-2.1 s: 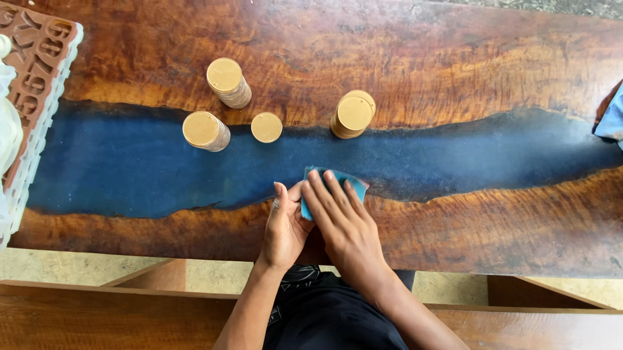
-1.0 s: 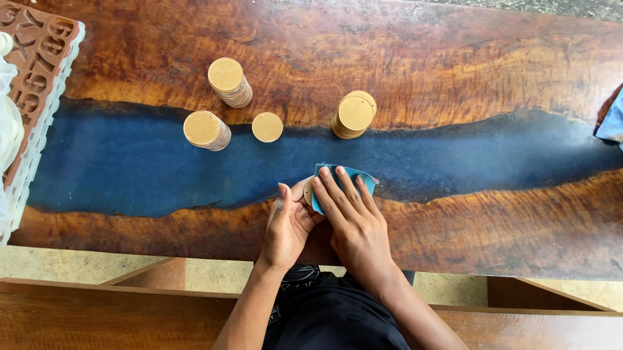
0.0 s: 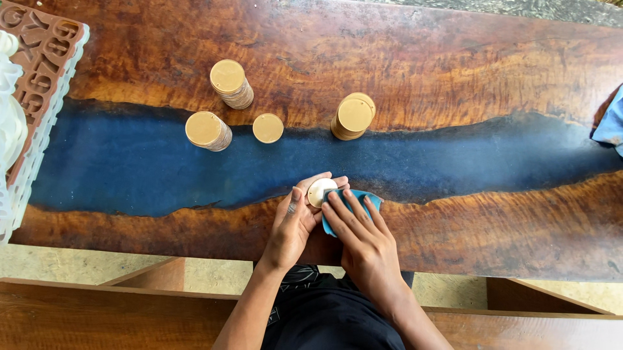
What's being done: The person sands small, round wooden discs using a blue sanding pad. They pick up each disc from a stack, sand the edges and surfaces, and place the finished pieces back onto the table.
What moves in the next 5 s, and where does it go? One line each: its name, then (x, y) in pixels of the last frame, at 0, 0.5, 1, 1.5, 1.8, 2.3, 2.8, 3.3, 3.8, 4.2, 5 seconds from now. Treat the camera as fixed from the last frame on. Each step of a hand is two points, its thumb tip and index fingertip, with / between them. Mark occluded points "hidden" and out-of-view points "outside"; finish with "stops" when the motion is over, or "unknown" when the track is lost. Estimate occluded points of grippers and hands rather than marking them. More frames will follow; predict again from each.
blue sanding pad: (349, 211) (344, 217) (400, 180) stops
round tan disc with hole: (322, 192) (325, 194) (327, 199) (323, 201) (318, 195) (322, 193) (282, 143) (270, 128) stops
round tan disc with hole: (354, 115) (354, 115) (354, 115) (354, 115) (354, 115) (354, 115) (354, 115) (354, 115) (354, 115) (358, 112) (337, 190)
left hand: (297, 191)/(331, 174) (288, 187)/(332, 175) (338, 209)/(335, 178) (341, 203)/(335, 187) (329, 193)/(327, 174) (342, 205)/(322, 171) (304, 145)/(273, 122) (288, 135)/(261, 108) (310, 136)/(298, 113) (347, 131)/(358, 118) (334, 200)/(330, 189)
right hand: (352, 227)/(325, 205) (350, 237)/(314, 214) (395, 201)/(378, 172) (398, 207)/(380, 172) (398, 205)/(381, 171) (398, 205)/(382, 171) (397, 203)/(381, 170) (398, 205)/(378, 173) (400, 203)/(382, 171) (401, 202)/(383, 172) (396, 199)/(385, 172)

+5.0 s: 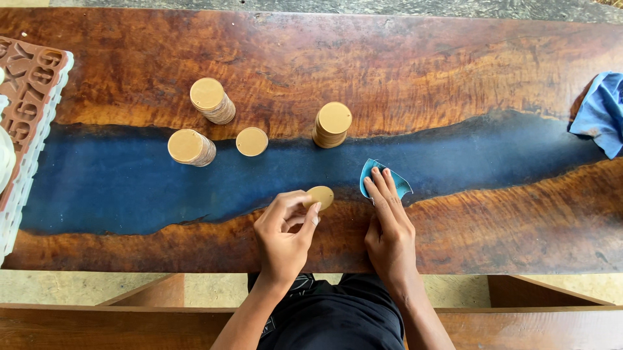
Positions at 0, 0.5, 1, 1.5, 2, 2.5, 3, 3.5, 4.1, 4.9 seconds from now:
blue sanding pad: (383, 183) (330, 200) (316, 193) (318, 192) (323, 188) (327, 185) (333, 180) (343, 178) (329, 195) (312, 203)
left hand: (317, 207)/(312, 198) (310, 208)/(307, 194) (303, 209)/(302, 199) (303, 210)/(304, 206) (305, 208)/(306, 207) (307, 208)/(307, 204) (312, 206)/(309, 201) (310, 206)/(307, 195) (305, 205)/(305, 195) (298, 207)/(301, 210)
right hand: (378, 203)/(364, 178) (343, 237)/(310, 198) (312, 219)/(296, 191) (316, 217)/(294, 191) (322, 213)/(300, 184) (322, 211)/(305, 180) (329, 205)/(313, 175) (338, 201)/(323, 172) (326, 222)/(308, 194) (308, 225)/(282, 200)

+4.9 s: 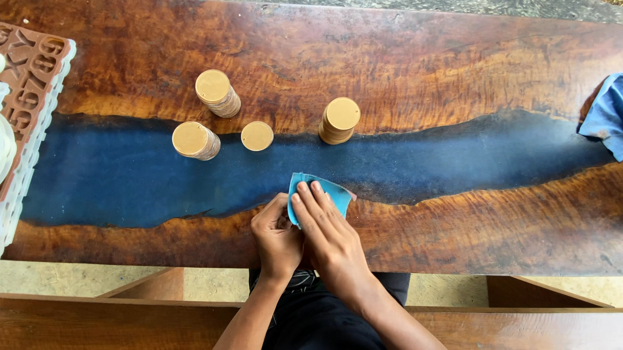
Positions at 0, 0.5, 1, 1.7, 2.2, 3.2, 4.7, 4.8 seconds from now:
blue sanding pad: (318, 199) (347, 175) (356, 178) (342, 186) (337, 181) (347, 176) (336, 175) (321, 192)
left hand: (303, 203)/(307, 207) (316, 199)/(309, 185) (315, 200)/(320, 207) (311, 202)/(305, 194) (314, 202)/(307, 198) (314, 204)/(307, 202) (319, 199)/(309, 215) (310, 204)/(302, 220)
right hand: (314, 222)/(289, 196) (344, 200)/(329, 171) (351, 203)/(338, 173) (350, 230)/(323, 185) (333, 205)/(317, 179) (344, 197)/(327, 171) (330, 199)/(315, 172) (312, 216)/(294, 193)

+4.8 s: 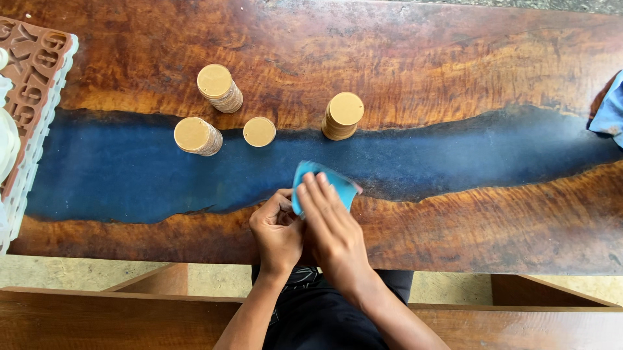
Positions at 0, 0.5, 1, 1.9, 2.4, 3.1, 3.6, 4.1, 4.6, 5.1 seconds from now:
blue sanding pad: (323, 189) (353, 167) (338, 172) (314, 198) (339, 176) (329, 181) (344, 171) (338, 174) (342, 173) (328, 183)
left hand: (312, 201)/(304, 217) (315, 198)/(298, 180) (316, 196)/(313, 195) (300, 193)/(301, 200) (312, 195)/(308, 184) (312, 196)/(312, 194) (318, 195)/(314, 192) (318, 196)/(314, 192) (320, 194)/(316, 191) (312, 198)/(311, 192)
right hand: (314, 213)/(295, 190) (348, 190)/(336, 160) (329, 196)/(317, 170) (304, 227)/(291, 200) (337, 203)/(320, 175) (322, 205)/(306, 180) (335, 196)/(326, 168) (332, 200)/(318, 173) (336, 198)/(322, 171) (331, 215)/(307, 184)

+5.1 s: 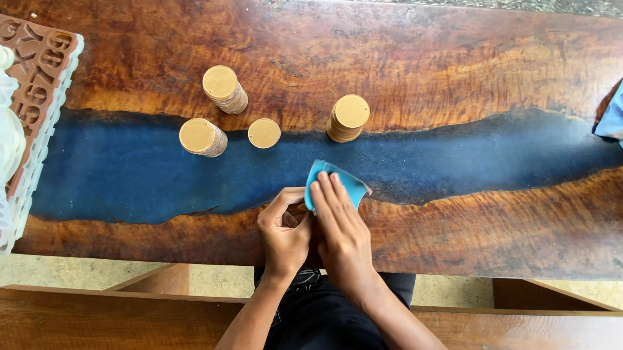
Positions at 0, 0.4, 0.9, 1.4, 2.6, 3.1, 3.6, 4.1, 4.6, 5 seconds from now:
blue sanding pad: (335, 187) (328, 190) (345, 178) (382, 161) (339, 173) (338, 167) (333, 178) (339, 171) (322, 190) (336, 173)
left hand: (318, 201)/(317, 195) (314, 197)/(309, 201) (325, 201)/(314, 203) (324, 203)/(314, 206) (323, 196)/(312, 197) (322, 195)/(311, 197) (316, 195)/(312, 191) (304, 196)/(309, 182) (304, 205)/(312, 194) (315, 201)/(311, 186)
right hand: (337, 218)/(314, 187) (321, 217)/(307, 190) (341, 207)/(323, 179) (383, 204)/(364, 161) (335, 203)/(322, 174) (332, 195)/(319, 167) (326, 202)/(307, 178) (330, 197)/(318, 172) (305, 216)/(297, 191) (325, 199)/(319, 173)

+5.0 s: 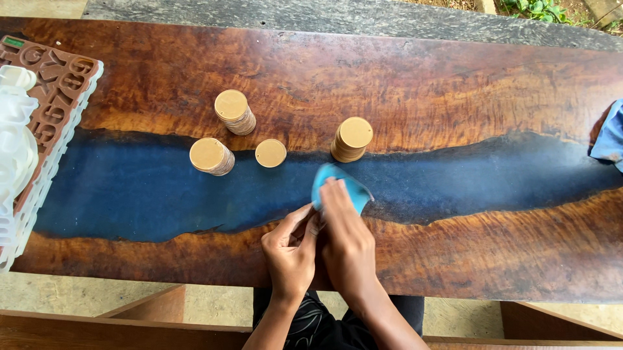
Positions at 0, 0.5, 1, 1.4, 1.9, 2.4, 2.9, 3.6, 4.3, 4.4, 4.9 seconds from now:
blue sanding pad: (340, 190) (361, 189) (349, 190) (345, 190) (344, 191) (336, 203) (337, 199) (327, 215) (339, 201) (335, 199) (340, 211)
round tan disc with hole: (315, 211) (316, 211) (316, 214) (316, 211) (309, 209) (302, 205) (308, 208) (309, 210) (311, 212) (309, 214) (304, 209)
left hand: (319, 218)/(315, 203) (314, 215)/(306, 200) (320, 217)/(314, 211) (320, 218)/(316, 210) (312, 215)/(305, 199) (282, 212)/(299, 189) (279, 212)/(308, 190) (269, 210)/(310, 189) (279, 213)/(316, 196) (285, 212)/(322, 199) (275, 210)/(300, 191)
right hand: (329, 216)/(324, 189) (358, 219)/(346, 183) (337, 217)/(327, 190) (337, 215)/(326, 190) (333, 217)/(324, 189) (328, 219)/(308, 203) (330, 219)/(311, 200) (315, 236)/(297, 224) (333, 224)/(315, 201) (319, 223)/(306, 199) (332, 226)/(311, 215)

